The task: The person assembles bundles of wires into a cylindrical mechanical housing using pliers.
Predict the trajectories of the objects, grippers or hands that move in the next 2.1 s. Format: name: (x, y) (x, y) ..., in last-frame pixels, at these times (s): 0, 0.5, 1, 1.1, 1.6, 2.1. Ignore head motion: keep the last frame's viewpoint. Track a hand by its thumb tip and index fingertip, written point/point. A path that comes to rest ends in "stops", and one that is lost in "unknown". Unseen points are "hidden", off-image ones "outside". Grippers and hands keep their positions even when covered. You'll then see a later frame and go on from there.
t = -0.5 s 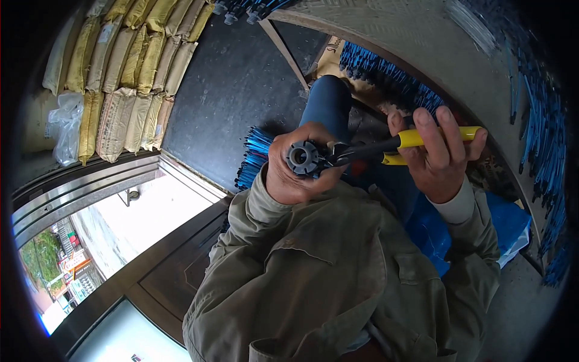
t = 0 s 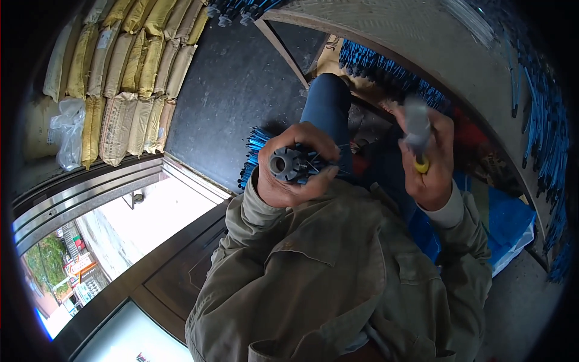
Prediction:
bundle of blue ribs with gray slotted cylindrical hub: (291, 164) (287, 177) (297, 166) (296, 169) (286, 146) (287, 145)
yellow-handled pliers: (418, 140) (364, 122) (393, 154) (353, 102) (390, 134) (383, 127)
left hand: (334, 168)/(327, 150) (328, 182)/(322, 165) (336, 169)/(324, 155) (332, 171)/(323, 157) (321, 152)/(314, 139) (325, 152)/(317, 139)
right hand: (393, 140)/(400, 121) (333, 188)/(332, 169) (342, 175)/(345, 163) (339, 160)/(336, 141) (395, 116)/(397, 107) (377, 101)/(381, 94)

